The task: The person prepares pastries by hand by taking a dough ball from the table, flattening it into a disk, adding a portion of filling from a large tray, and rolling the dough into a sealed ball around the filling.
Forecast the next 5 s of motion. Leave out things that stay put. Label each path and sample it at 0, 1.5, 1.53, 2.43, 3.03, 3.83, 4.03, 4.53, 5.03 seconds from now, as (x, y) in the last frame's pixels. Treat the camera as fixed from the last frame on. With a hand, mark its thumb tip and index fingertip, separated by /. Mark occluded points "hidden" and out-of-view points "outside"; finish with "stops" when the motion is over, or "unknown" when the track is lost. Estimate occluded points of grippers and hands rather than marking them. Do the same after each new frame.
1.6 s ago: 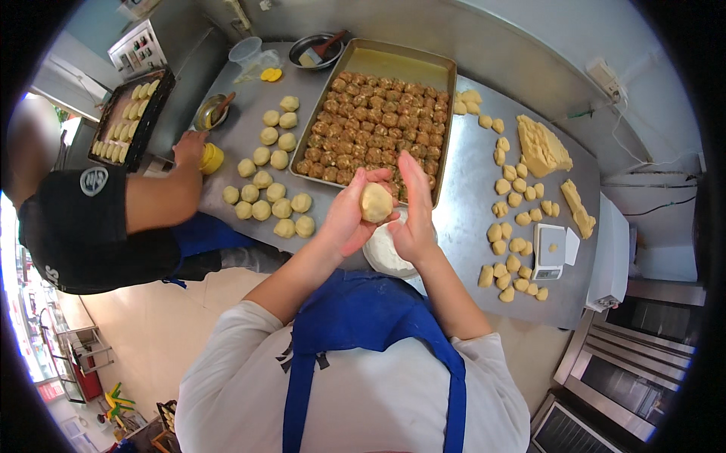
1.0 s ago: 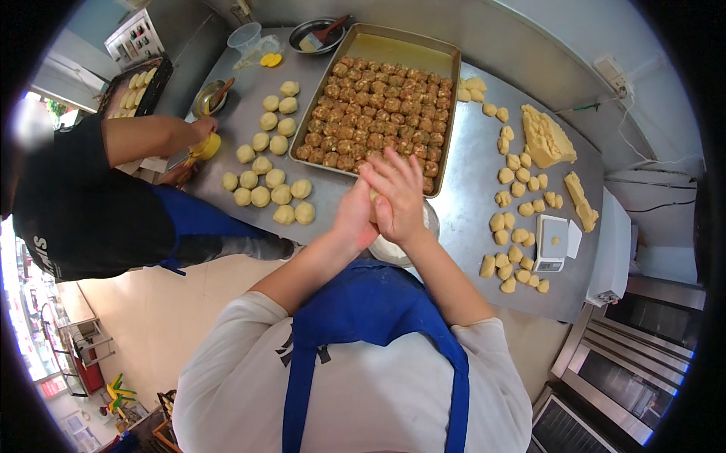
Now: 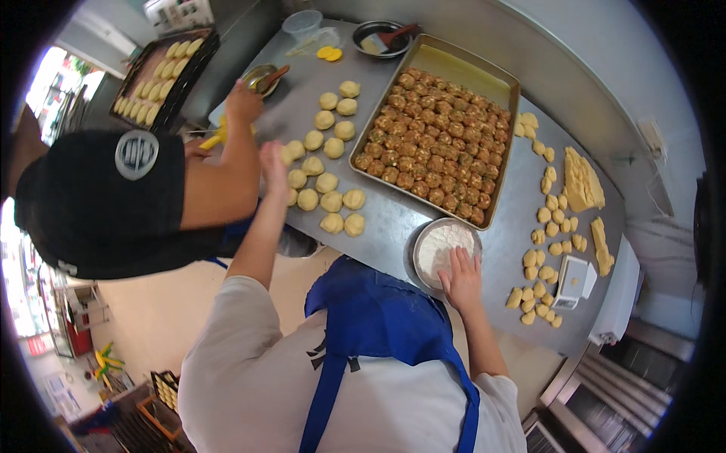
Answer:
pale yellow dough piece: (543, 214) (450, 261) (449, 261) (441, 257) (433, 252) (367, 226) (389, 229) (423, 226) (479, 232)
brown filling ball: hidden hidden hidden hidden hidden hidden (404, 102) (425, 229) (478, 230)
left hand: (290, 142)/(288, 142) (406, 223)/(421, 227) (406, 222)/(422, 227) (415, 194)/(463, 205) (421, 198)/(455, 219) (361, 217)/(368, 215) (385, 218)/(389, 216) (418, 215)/(429, 214) (460, 217)/(476, 217)
right hand: (441, 276)/(455, 254) (447, 264)/(451, 262) (446, 265)/(449, 262) (434, 229)/(436, 205) (438, 227)/(441, 206) (400, 115)/(400, 101) (403, 106)/(403, 95) (418, 235)/(422, 202) (461, 237)/(475, 214)

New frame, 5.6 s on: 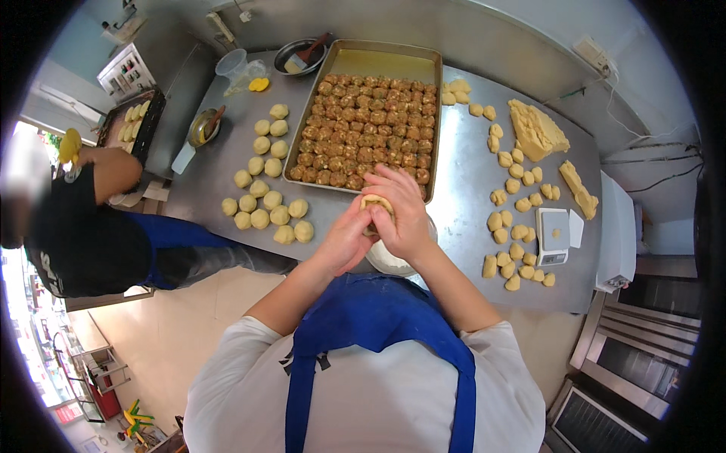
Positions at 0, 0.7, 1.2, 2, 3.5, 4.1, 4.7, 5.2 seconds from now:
pale yellow dough piece: (375, 210) (370, 191) (372, 191) (385, 196) (329, 226) (222, 160) (222, 160) hidden
brown filling ball: (373, 207) (371, 192) (371, 191) (386, 201) hidden hidden hidden hidden
pale yellow dough piece: (498, 197) (498, 197) (498, 197) (498, 197) (498, 197) (498, 197) (497, 195) (398, 224)
left hand: (372, 202)/(383, 184) (365, 193)/(376, 172) (367, 195)/(371, 170) (373, 203)/(378, 171) (329, 208)/(350, 210) (306, 197)/(321, 197) (338, 219)/(360, 222) (364, 215)/(385, 217)
right hand: (379, 207)/(373, 190) (386, 185)/(376, 174) (382, 185)/(368, 180) (394, 196)/(371, 183) (331, 233)/(337, 208) (394, 270)/(406, 253) (490, 195)/(498, 188) (399, 232)/(411, 216)

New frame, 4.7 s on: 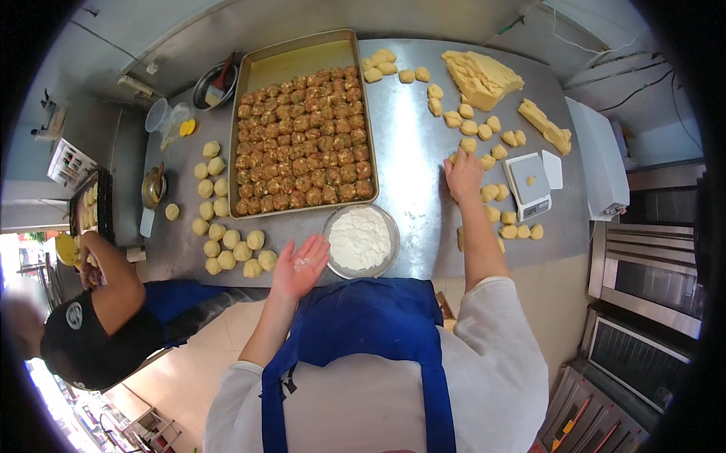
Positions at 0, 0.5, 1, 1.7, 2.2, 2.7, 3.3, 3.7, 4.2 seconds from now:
pale yellow dough piece: (453, 160) (343, 234) (278, 291) (303, 279) (278, 231) (291, 242) (306, 244) (284, 247) (196, 311)
brown filling ball: hidden hidden hidden hidden hidden hidden (319, 235) (261, 260) (202, 287)
left hand: (293, 240)/(317, 234) (314, 230)/(336, 225) (247, 228)/(302, 199) (270, 224)/(320, 210) (248, 222)/(280, 208) (285, 238)/(296, 231) (312, 230)/(329, 221) (300, 221)/(315, 212) (190, 292)/(192, 280)
right hand: (446, 162)/(453, 152) (351, 239)/(358, 219) (267, 284)/(250, 232) (285, 211)/(272, 194) (288, 211)/(292, 196) (311, 126)/(328, 115) (314, 240)/(310, 218) (294, 246)/(292, 217) (190, 289)/(187, 281)

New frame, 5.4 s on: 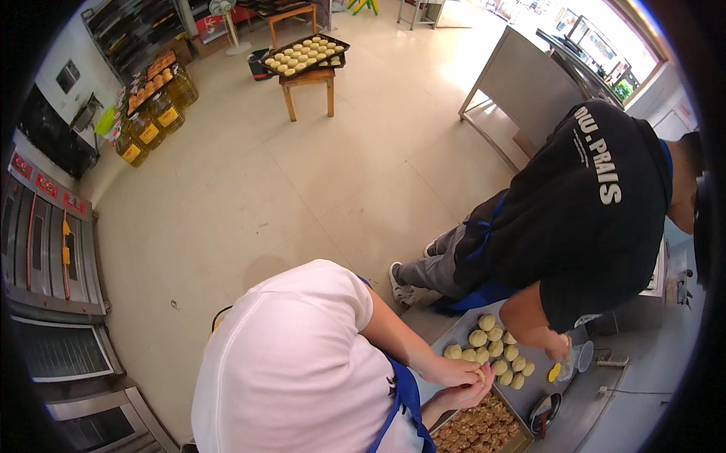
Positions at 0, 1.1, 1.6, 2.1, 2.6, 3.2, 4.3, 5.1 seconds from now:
pale yellow dough piece: (480, 375) (494, 374) (495, 384) (492, 385) (460, 367) (443, 401) hidden (533, 331)
left hand: (481, 383)/(483, 385) (489, 384)/(498, 375) (492, 391)/(498, 384) (486, 392)/(494, 385) (493, 362)/(491, 380) (472, 405)/(463, 418) (487, 341)/(485, 334) (418, 427)/(400, 432)
right hand: (483, 382)/(487, 366) (497, 380)/(498, 366) (502, 385)/(509, 366) (497, 397)/(510, 377) (474, 387)/(489, 378) (454, 413)/(470, 406) (376, 408)/(388, 423) outside

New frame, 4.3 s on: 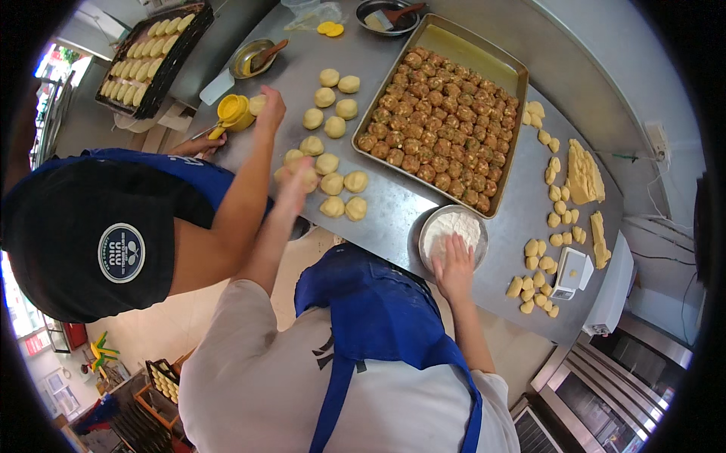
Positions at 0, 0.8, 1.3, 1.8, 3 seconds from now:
pale yellow dough piece: (541, 247) (541, 247) (541, 236) (458, 234) (444, 255)
left hand: (307, 162)/(303, 161) (438, 213)/(452, 224) (408, 217)/(424, 220) (420, 201)/(430, 207) (439, 199)/(479, 223)
right hand: (429, 259)/(445, 236) (497, 241)/(500, 238) (537, 235)/(545, 235) (450, 241)/(459, 237) (432, 208)/(435, 184)

